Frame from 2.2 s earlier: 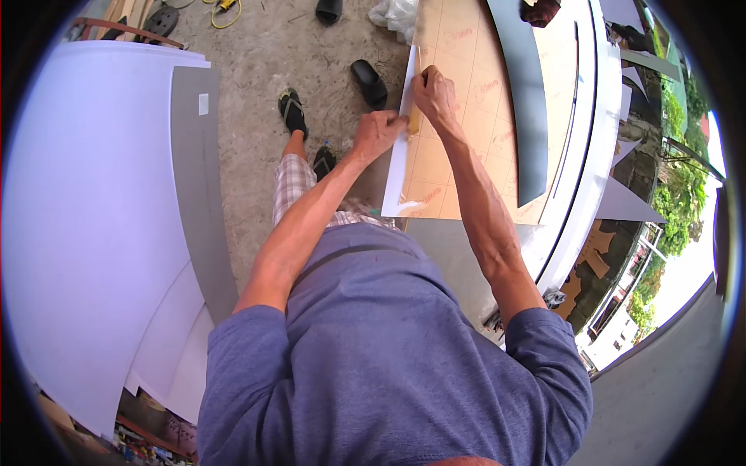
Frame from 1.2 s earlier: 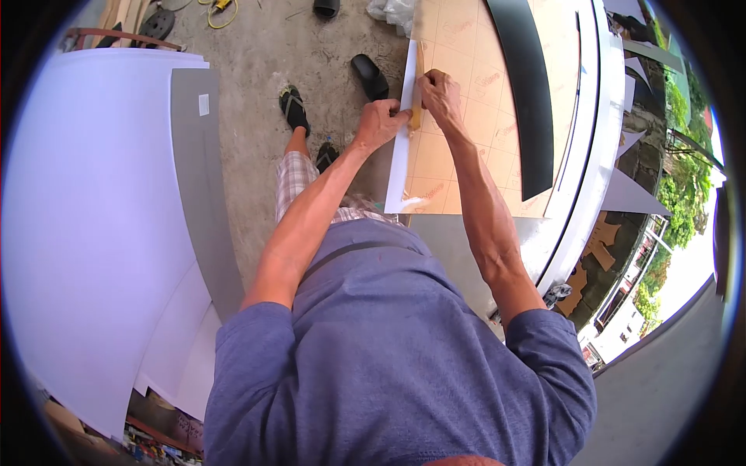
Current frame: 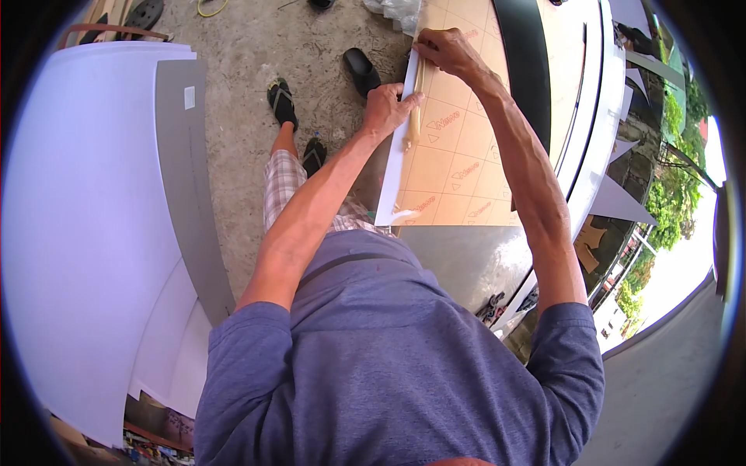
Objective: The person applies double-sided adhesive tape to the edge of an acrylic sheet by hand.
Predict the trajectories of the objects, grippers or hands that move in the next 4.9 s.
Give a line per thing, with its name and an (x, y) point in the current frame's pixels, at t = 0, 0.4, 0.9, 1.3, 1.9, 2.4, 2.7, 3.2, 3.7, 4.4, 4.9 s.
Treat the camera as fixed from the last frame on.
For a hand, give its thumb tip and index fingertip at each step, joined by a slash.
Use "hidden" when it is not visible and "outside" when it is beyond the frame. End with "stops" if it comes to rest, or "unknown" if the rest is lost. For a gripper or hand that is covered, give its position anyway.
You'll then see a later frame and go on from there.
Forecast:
brown backing paper strip: (417, 100) (417, 99) (416, 98) (416, 97) (418, 93) (418, 93) (417, 93) (416, 92) (418, 90) (419, 86) (420, 84)
right hand: (415, 45)/(423, 46) (421, 42)/(429, 42) (418, 46)/(428, 46) (417, 44)/(426, 45) (417, 45)/(425, 44) (419, 52)/(420, 47) (417, 50)/(421, 50) (419, 46)/(427, 48) (426, 41)/(435, 47) (430, 30)/(437, 37) (428, 13)/(437, 19)

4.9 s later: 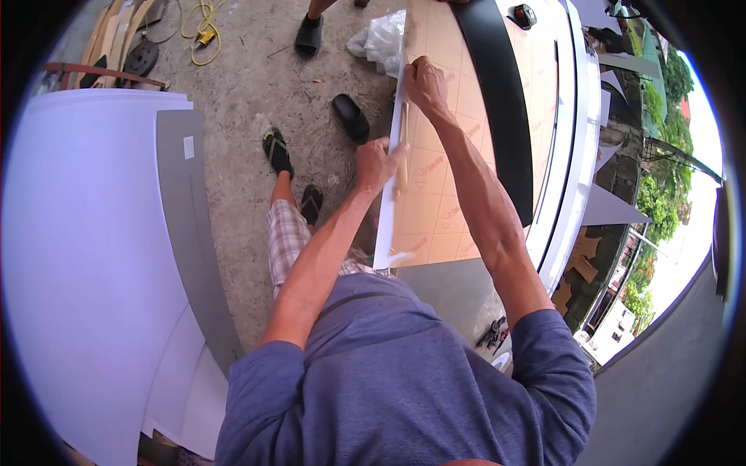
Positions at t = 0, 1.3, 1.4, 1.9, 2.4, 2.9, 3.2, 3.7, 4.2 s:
brown backing paper strip: (404, 134) (405, 138) (405, 139) (408, 139) (408, 142) (410, 144) (412, 149) (421, 142) (421, 127)
left hand: (408, 147)/(392, 155) (408, 147)/(399, 149) (408, 146)/(397, 149) (408, 149)/(394, 151) (403, 153)/(398, 158) (405, 155)/(393, 160) (399, 152)/(396, 168) (401, 154)/(392, 167) (411, 113)/(397, 124)
right hand: (407, 64)/(415, 69) (402, 97)/(414, 103) (398, 100)/(412, 105) (406, 100)/(411, 108) (416, 102)/(421, 113) (404, 109)/(413, 114) (401, 152)/(413, 162) (408, 154)/(410, 158) (413, 87)/(424, 95)

